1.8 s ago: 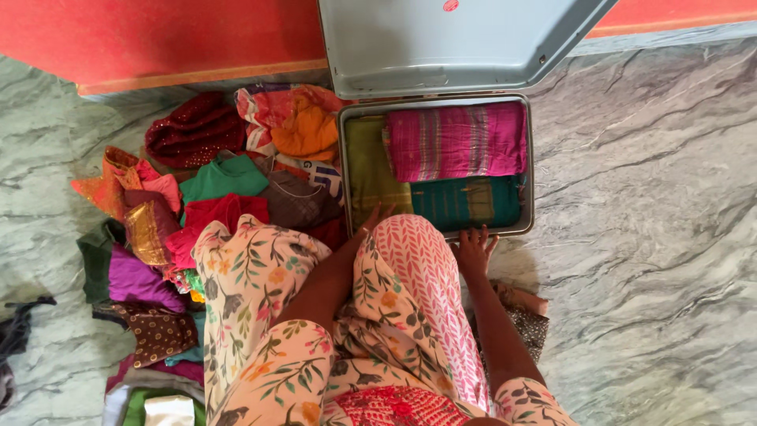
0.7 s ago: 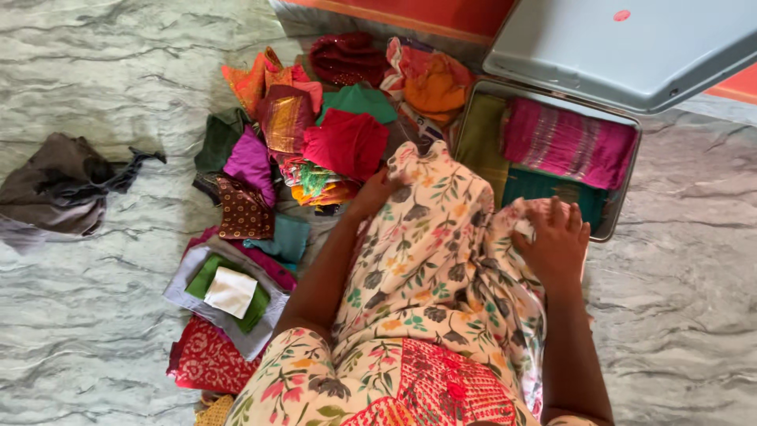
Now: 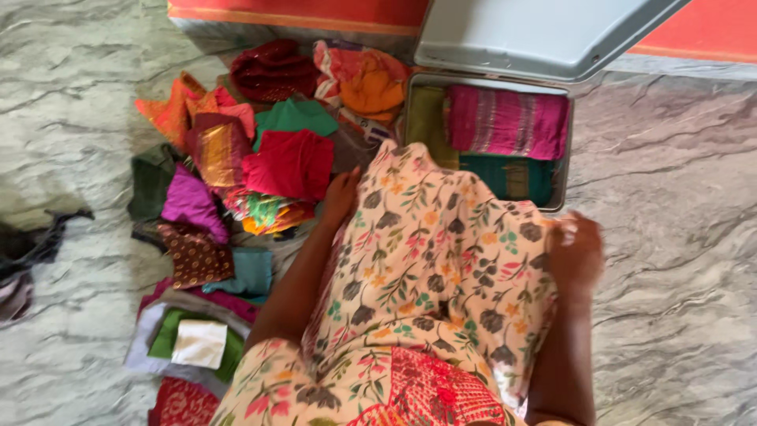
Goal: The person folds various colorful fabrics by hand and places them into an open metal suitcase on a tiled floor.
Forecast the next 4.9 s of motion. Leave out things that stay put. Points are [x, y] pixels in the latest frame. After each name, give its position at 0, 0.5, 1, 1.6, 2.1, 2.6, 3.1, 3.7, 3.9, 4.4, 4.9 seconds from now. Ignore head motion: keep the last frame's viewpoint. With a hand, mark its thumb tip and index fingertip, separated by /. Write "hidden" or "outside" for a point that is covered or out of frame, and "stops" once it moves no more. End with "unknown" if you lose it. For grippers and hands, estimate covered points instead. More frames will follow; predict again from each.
brown and green plaid saree: hidden hidden hidden hidden hidden hidden [209, 127] [212, 119] [213, 116] [217, 111] [216, 110]
maroon cloth with gold border: [219, 150] [219, 150] [219, 150] [219, 150] [219, 150] [196, 153] [141, 183] [154, 216] stops
orange and pink embroidered cloth: [186, 106] [186, 106] [186, 106] [186, 106] [186, 106] [186, 106] [150, 137] [141, 141] stops
left hand: [359, 170]/[358, 185] [338, 200]/[337, 195] [343, 213]/[339, 210] [282, 211]/[277, 205] [230, 166]/[204, 158] [236, 138]/[197, 128] [159, 178]/[140, 176] [235, 152]/[206, 163] [237, 156]/[211, 163] [245, 147]/[230, 138] [238, 136]/[226, 133]
right hand: [557, 223]/[569, 214] [447, 261]/[447, 243] [442, 236]/[437, 214] [362, 230]/[359, 209] [321, 198]/[319, 179] [337, 185]/[340, 171] [332, 185]/[337, 173] [333, 189]/[338, 174] [333, 189]/[340, 174] stops

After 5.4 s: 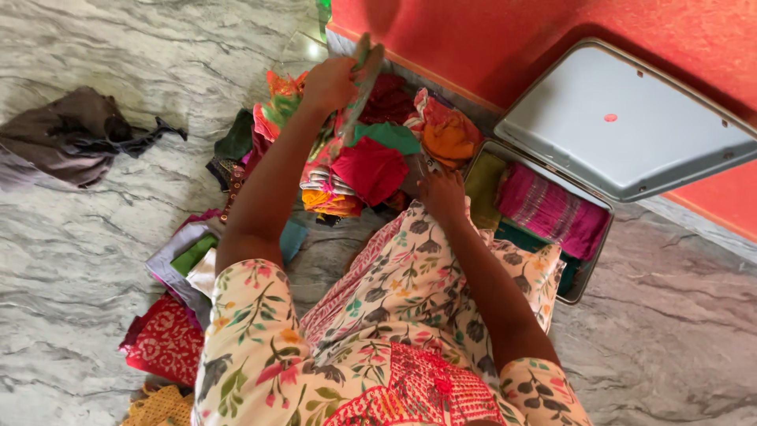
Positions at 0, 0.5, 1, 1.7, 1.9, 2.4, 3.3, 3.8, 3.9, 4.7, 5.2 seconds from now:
brown and green plaid saree: [355, 101] [433, 176] [514, 215] [488, 280] [478, 290] [488, 289] [472, 276] [472, 273] [477, 274] [470, 304] [464, 298]
left hand: [354, 89]/[352, 75] [394, 137]/[453, 130] [428, 208]/[466, 204] [403, 285]/[427, 270] [396, 309]/[414, 291] [413, 256]/[423, 258] [470, 293]/[484, 252] [453, 306]/[459, 272] [456, 307]/[464, 287] [443, 397]/[463, 391] [420, 393]/[440, 384]
right hand: [420, 183]/[425, 171] [495, 214]/[544, 166] [570, 297]/[585, 286] [532, 358]/[537, 335] [511, 375]/[515, 345] [576, 345]/[569, 324] [550, 220]/[561, 209] [544, 315]/[552, 291] [578, 318]/[568, 291] [503, 346]/[510, 305] [464, 326]/[469, 289]

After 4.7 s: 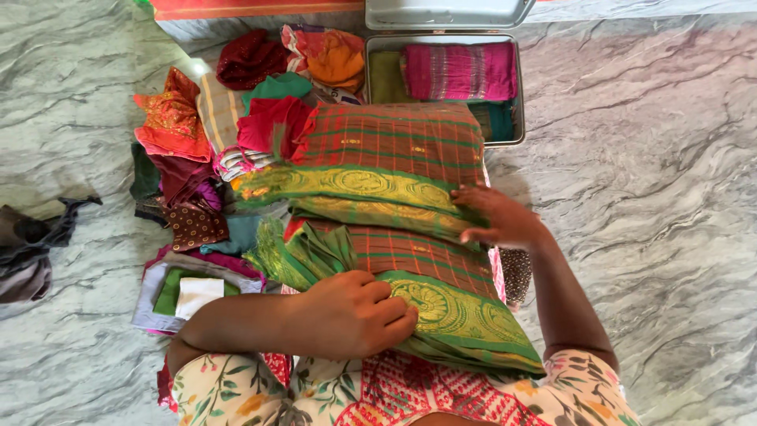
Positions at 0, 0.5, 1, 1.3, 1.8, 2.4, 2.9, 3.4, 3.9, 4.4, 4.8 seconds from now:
brown and green plaid saree: [396, 225] [393, 221] [394, 220] [402, 192] [407, 176] [400, 172] [399, 203] [402, 187] [411, 173] [405, 173] [399, 171]
left hand: [391, 329]/[406, 314] [383, 331]/[398, 312] [385, 340]/[401, 322] [408, 222]/[391, 200] [403, 143]/[400, 110] [387, 239]/[405, 209] [393, 295]/[411, 256] [403, 187]/[396, 185] [412, 124]/[400, 116] [408, 135]/[389, 131] [407, 136]/[389, 127]
right hand: [458, 240]/[450, 199] [419, 241]/[404, 207] [435, 264]/[408, 245] [503, 226]/[465, 221] [474, 227]/[468, 213] [457, 217]/[470, 180] [478, 226]/[454, 233] [476, 230]/[475, 213] [490, 174]/[507, 163] [486, 182]/[510, 160] [462, 160]/[483, 134]

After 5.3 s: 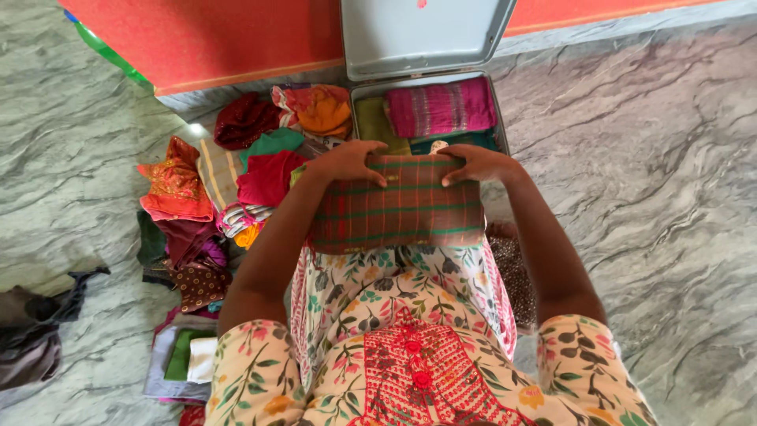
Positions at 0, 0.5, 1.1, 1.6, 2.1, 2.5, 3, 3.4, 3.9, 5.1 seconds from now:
brown and green plaid saree: [397, 201] [392, 239] [396, 220] [394, 215] [397, 219] [391, 220] [393, 217] [395, 216] [390, 224] [392, 215]
left hand: [383, 186]/[385, 143] [343, 254]/[347, 215] [360, 271]/[364, 250] [372, 245]/[361, 223] [402, 226]/[393, 191] [393, 228]/[370, 187] [324, 218]/[283, 190] [400, 214]/[393, 183] [385, 229]/[362, 191] [370, 261]/[358, 232]
right hand: [442, 185]/[436, 151] [453, 242]/[447, 208] [470, 255]/[457, 235] [459, 222]/[460, 206] [409, 218]/[426, 181] [431, 218]/[455, 181] [463, 217]/[475, 183] [409, 208]/[417, 179] [428, 215]/[450, 179] [449, 254]/[446, 230]

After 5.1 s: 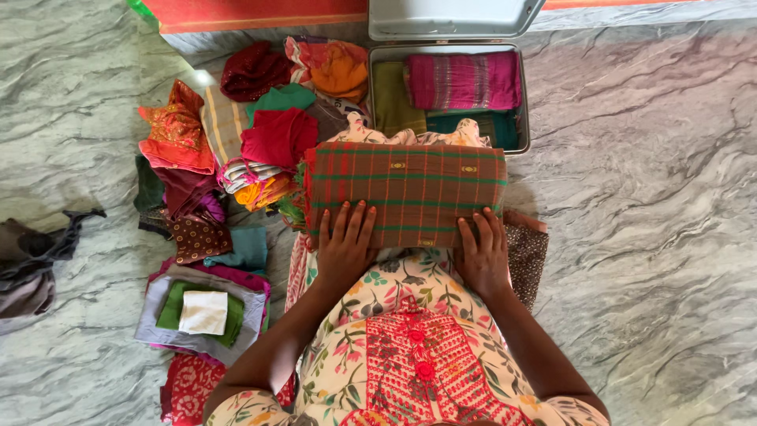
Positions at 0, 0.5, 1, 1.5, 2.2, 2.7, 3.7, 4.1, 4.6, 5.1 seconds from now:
brown and green plaid saree: [406, 195] [407, 173] [430, 223] [414, 208] [409, 218] [408, 211] [411, 209] [403, 208] [403, 207] [408, 211]
left hand: [378, 240]/[369, 209] [343, 211]/[345, 190] [350, 190]/[359, 165] [347, 155]/[345, 153] [413, 212]/[403, 174] [377, 197]/[351, 160] [398, 217]/[388, 181] [367, 215]/[347, 178] [365, 202]/[343, 168] [402, 201]/[388, 163]
right hand: [459, 242]/[461, 218] [479, 201]/[488, 189] [522, 189]/[533, 162] [489, 149]/[489, 154] [422, 209]/[431, 176] [450, 190]/[465, 156] [423, 215]/[445, 175] [427, 213]/[449, 174] [439, 197]/[468, 162] [425, 198]/[445, 161]

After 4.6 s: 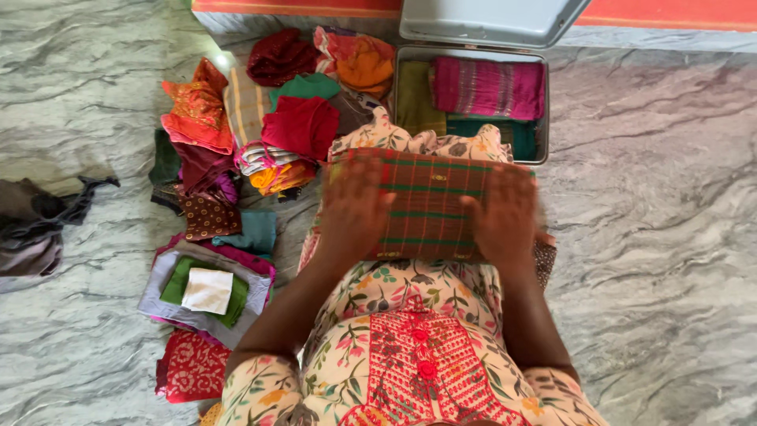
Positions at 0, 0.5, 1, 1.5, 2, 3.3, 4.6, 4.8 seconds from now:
brown and green plaid saree: [428, 206] [431, 211] [434, 208] [429, 209] [428, 212] [594, 69] [472, 168] [474, 172]
left hand: [391, 197]/[372, 161] [426, 200]/[415, 161] [425, 196]/[414, 157] [460, 160]/[438, 153] [460, 164]/[435, 166] [462, 101]/[445, 88] [436, 169]/[430, 161] [435, 171]/[420, 154]
right hand: [465, 199]/[498, 167] [449, 199]/[473, 164] [502, 174]/[520, 166] [471, 183]/[490, 160] [466, 191]/[491, 160] [608, 102]/[611, 84] [517, 173]/[528, 160] [516, 180]/[529, 168]

